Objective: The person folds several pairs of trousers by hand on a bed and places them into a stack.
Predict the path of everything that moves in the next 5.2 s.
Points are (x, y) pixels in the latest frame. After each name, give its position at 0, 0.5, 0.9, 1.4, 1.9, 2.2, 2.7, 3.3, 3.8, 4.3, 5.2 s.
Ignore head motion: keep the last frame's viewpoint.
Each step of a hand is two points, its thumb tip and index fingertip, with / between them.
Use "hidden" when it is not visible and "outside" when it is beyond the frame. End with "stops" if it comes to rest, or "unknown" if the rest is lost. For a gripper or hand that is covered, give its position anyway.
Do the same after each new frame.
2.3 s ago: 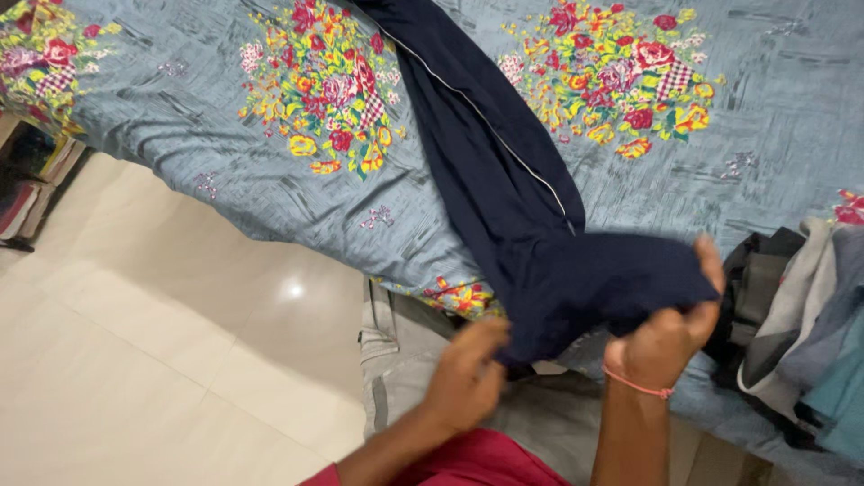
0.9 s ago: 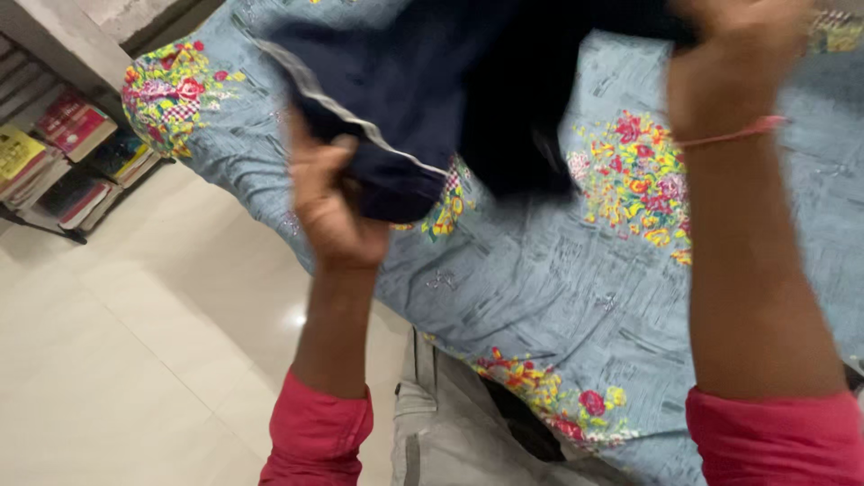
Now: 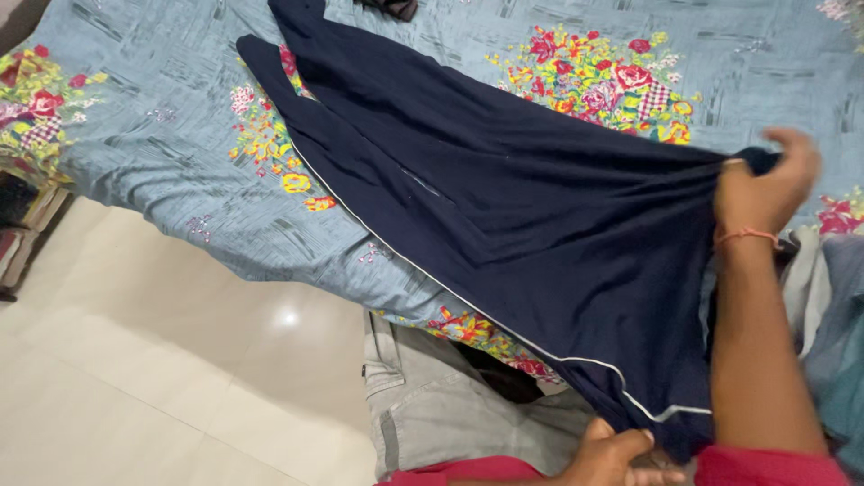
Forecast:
navy track pants with white piping: (506, 209) (511, 213) (512, 221) (516, 237) (532, 197) (505, 191) (437, 176) (465, 134) (430, 113) (401, 103) (407, 98)
left hand: (646, 440)/(649, 404) (500, 343)/(515, 298) (441, 324)/(451, 308) (432, 332)/(439, 334) (510, 147)/(506, 137) (515, 146)/(519, 124) (355, 156)/(356, 135) (327, 110)/(319, 89) (330, 46)/(310, 34) (295, 23)/outside (274, 46)/(245, 22)
right hand: (742, 167)/(762, 140) (577, 399)/(591, 349) (589, 411)/(603, 366) (609, 443)/(619, 404) (698, 318)/(714, 256) (675, 257)/(730, 216) (461, 147)/(459, 117) (404, 152)/(405, 136) (416, 135)/(412, 128) (335, 2)/outside outside

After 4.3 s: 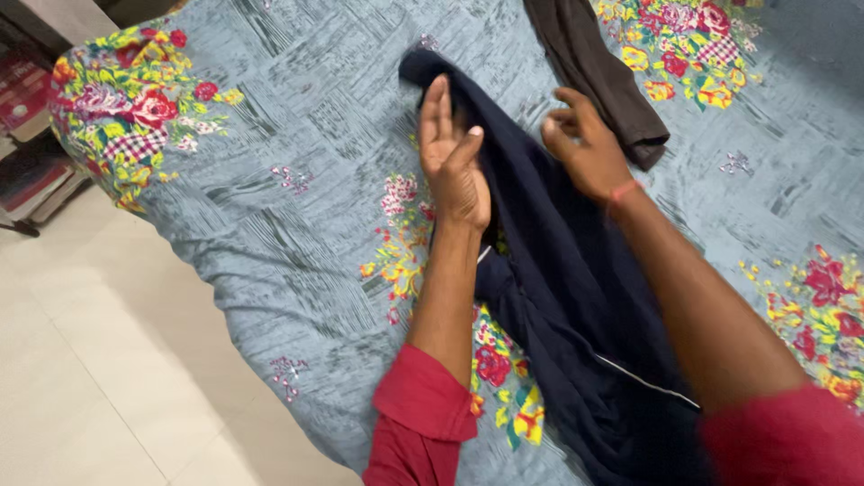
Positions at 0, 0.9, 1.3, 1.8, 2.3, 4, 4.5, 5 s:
navy track pants with white piping: (581, 297) (583, 279) (574, 268) (692, 417) outside (618, 357) (619, 394) (639, 385)
left hand: (482, 137)/(439, 83) (439, 143)/(417, 104) (420, 122)/(399, 98) (624, 300)/(645, 275) outside/(523, 455) unknown
right hand: (542, 123)/(547, 95) (521, 64)/(522, 25) (587, 303)/(588, 286) (598, 403)/(605, 399) (611, 436)/(621, 444) (696, 366)/(709, 360) (700, 370)/(707, 367) (679, 354)/(690, 348)

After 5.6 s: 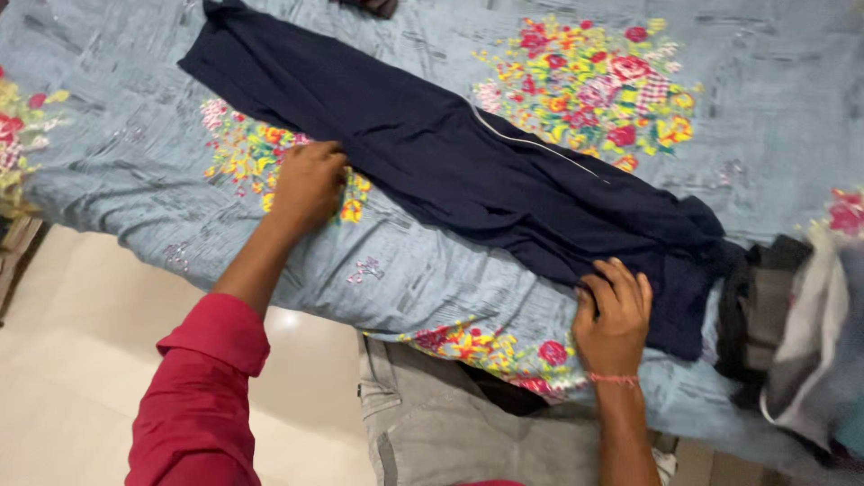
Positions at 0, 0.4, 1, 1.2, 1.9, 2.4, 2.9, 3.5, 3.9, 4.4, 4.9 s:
navy track pants with white piping: (452, 169) (468, 173) (472, 165) (485, 164) (470, 182) (464, 183) (484, 227) (479, 259) (478, 264) (497, 286) (486, 286)
left hand: (342, 179)/(346, 164) (433, 242)/(450, 225) (552, 183)/(572, 153) (572, 149)/(574, 132) (569, 298)/(569, 255) (585, 338)/(612, 293) (665, 389)/(692, 361) (634, 485)/(666, 441) (606, 468)/(636, 422) outside/(638, 468) (554, 443)/(578, 390)
right hand: (581, 290)/(587, 273) (601, 306)/(606, 294) (692, 215)/(703, 216) (710, 209)/(725, 208) (655, 256)/(712, 228) (673, 261)/(738, 247) (731, 362)/(799, 326) (740, 442)/(761, 408) (641, 432)/(751, 439) (692, 409)/(720, 408) (682, 371)/(704, 350)

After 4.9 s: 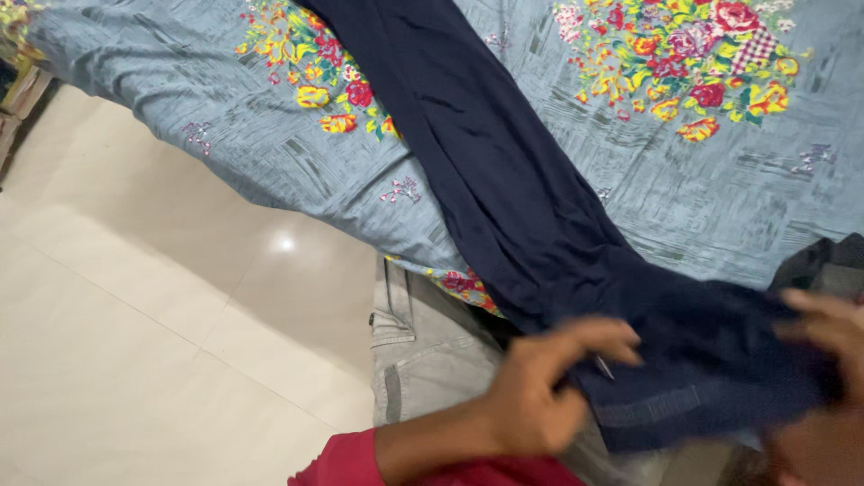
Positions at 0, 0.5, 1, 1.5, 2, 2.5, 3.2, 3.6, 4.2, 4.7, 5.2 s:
navy track pants with white piping: (527, 216) (487, 155) (503, 179) (559, 242) (516, 180) (484, 161) (478, 147) (489, 153) (516, 200) (491, 178) (494, 172)
left hand: (572, 387)/(614, 336) (465, 252)/(407, 209) (527, 314)/(521, 309) (600, 414)/(588, 372) (532, 282)/(470, 213) (454, 194)/(386, 163) (510, 304)/(503, 239) (522, 295)/(519, 251) (461, 210)/(442, 183) (410, 138)/(379, 120) (433, 76)/(408, 30)
right hand: (722, 341)/(757, 322) (596, 206)/(614, 166) (609, 258)/(623, 248) (739, 345)/(800, 302) (642, 142)/(661, 133) (521, 182)/(544, 125) (576, 229)/(554, 182) (634, 241)/(614, 206) (599, 136)/(649, 93) (527, 120)/(533, 82) (473, 83)/(482, 64)

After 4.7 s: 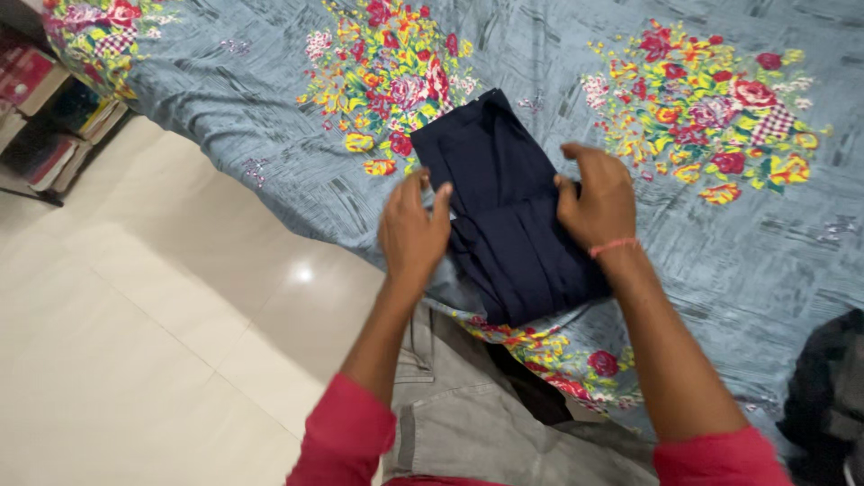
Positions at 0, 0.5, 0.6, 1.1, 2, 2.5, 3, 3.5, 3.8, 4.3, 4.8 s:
navy track pants with white piping: (520, 229) (521, 222) (525, 222) (542, 248) (557, 355) outside outside outside hidden hidden hidden
left hand: (450, 189)/(422, 170) (474, 136)/(456, 97) (481, 140)/(460, 94) (516, 318)/(537, 298) (507, 342)/(490, 313) outside outside (809, 316)/(834, 277) (501, 156)/(493, 122) (476, 136)/(460, 91) (475, 150)/(459, 103)
right hand: (557, 180)/(565, 148) (507, 141)/(516, 125) (521, 133)/(523, 116) (644, 247)/(630, 228) (621, 385)/(657, 356) outside outside outside/(815, 482) (596, 373)/(605, 342) (510, 122)/(505, 89) (478, 2)/outside

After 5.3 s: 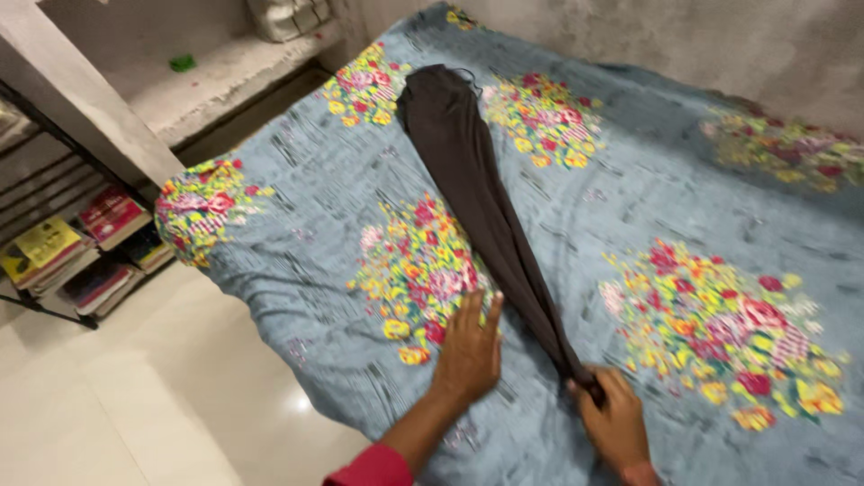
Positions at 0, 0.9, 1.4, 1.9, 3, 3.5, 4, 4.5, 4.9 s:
dark brown trousers: (479, 203) (609, 467) outside outside outside outside outside outside outside
left hand: (499, 338)/(496, 294) (514, 417)/(536, 395) (525, 422)/(544, 406) outside outside outside outside outside outside
right hand: (575, 385)/(583, 372) outside outside outside outside outside outside outside outside

